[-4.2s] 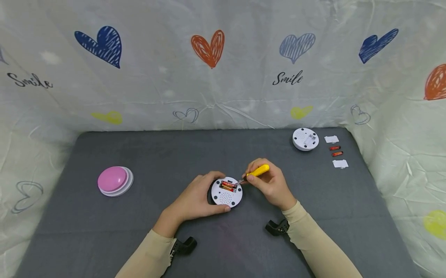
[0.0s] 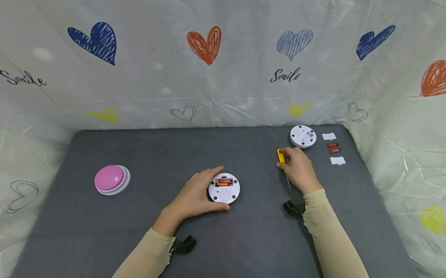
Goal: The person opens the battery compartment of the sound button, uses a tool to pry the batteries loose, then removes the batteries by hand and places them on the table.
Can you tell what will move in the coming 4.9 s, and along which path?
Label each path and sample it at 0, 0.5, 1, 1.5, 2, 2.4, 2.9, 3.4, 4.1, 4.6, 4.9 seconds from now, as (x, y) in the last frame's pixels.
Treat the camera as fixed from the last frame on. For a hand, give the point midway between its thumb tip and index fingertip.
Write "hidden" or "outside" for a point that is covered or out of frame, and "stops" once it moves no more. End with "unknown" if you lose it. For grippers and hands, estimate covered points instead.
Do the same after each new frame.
red and black battery: (224, 181) (224, 181) (231, 181) (231, 181) (230, 182) (231, 182) (231, 183) (235, 183) (332, 158) hidden hidden
left hand: (214, 185) (210, 182) (206, 178) (212, 182) stops
right hand: (264, 157) (242, 163) (220, 186) (216, 189) (216, 190) (217, 187) (217, 193) (222, 188) (309, 162) (323, 165) (321, 166)

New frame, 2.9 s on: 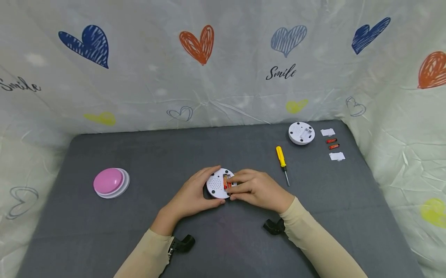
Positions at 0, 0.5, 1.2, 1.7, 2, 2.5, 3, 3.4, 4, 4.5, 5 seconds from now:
red and black battery: (229, 182) (233, 182) (330, 154) hidden hidden hidden (339, 165) stops
right hand: (215, 193) (220, 188) (308, 159) (322, 162) (321, 163) (321, 162) (274, 158) (220, 181) (211, 188) (212, 184) (211, 183)

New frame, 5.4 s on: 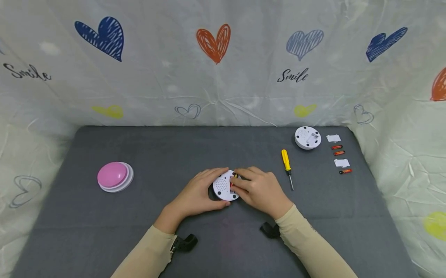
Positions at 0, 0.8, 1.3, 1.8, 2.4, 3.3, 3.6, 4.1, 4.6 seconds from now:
black and white sound button: (226, 186) (229, 185) (229, 186) (229, 186) (230, 185) (230, 186) (230, 186) (230, 186) (233, 180)
red and black battery: (233, 181) (253, 171) (289, 161) (328, 169) (348, 177) stops
right hand: (217, 182) (236, 173) (271, 162) (309, 167) (328, 173) (316, 166) (251, 178) (220, 194) (224, 188)

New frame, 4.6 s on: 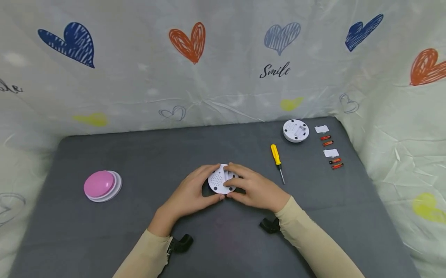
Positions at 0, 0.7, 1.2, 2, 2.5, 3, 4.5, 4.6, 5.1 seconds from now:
black and white sound button: (222, 180) (234, 149) (239, 136) (238, 134) stops
pink and white sound button: (102, 186) (102, 186) (102, 186) (102, 186) (102, 186) (102, 186) (115, 184) (123, 183) (174, 173)
left hand: (210, 178) (221, 148) (225, 134) (225, 132) (201, 141) (137, 158) (100, 185) (108, 183) (160, 172)
right hand: (215, 189) (225, 157) (228, 142) (227, 141) (203, 144) (135, 162) (97, 189) (106, 186) (159, 175)

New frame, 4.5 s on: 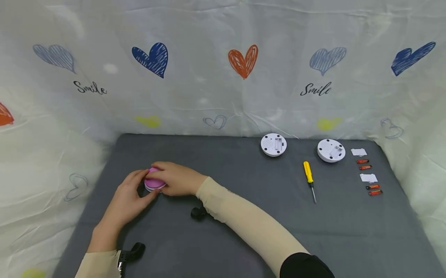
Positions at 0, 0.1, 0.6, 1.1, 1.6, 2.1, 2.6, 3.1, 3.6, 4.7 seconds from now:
pink and white sound button: (155, 180) (162, 179) (208, 176) (241, 181) (247, 183) (246, 183) (245, 186) (244, 182) (246, 182) (245, 190)
left hand: (145, 179) (151, 178) (196, 174) (228, 179) (233, 181) (233, 181) (231, 181) (228, 177) (231, 179) (234, 187)
right hand: (142, 181) (149, 180) (195, 176) (229, 182) (234, 184) (234, 185) (234, 186) (234, 183) (237, 172) (235, 180)

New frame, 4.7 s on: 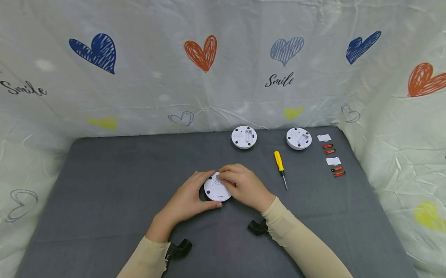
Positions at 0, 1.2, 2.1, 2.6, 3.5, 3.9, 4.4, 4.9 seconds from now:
white battery cover: (219, 194) hidden hidden (217, 189) (218, 185) (218, 186) (217, 185) (226, 188)
right hand: (206, 178) (204, 194) (204, 192) (203, 197) (206, 188) (206, 189) (210, 185) (213, 187)

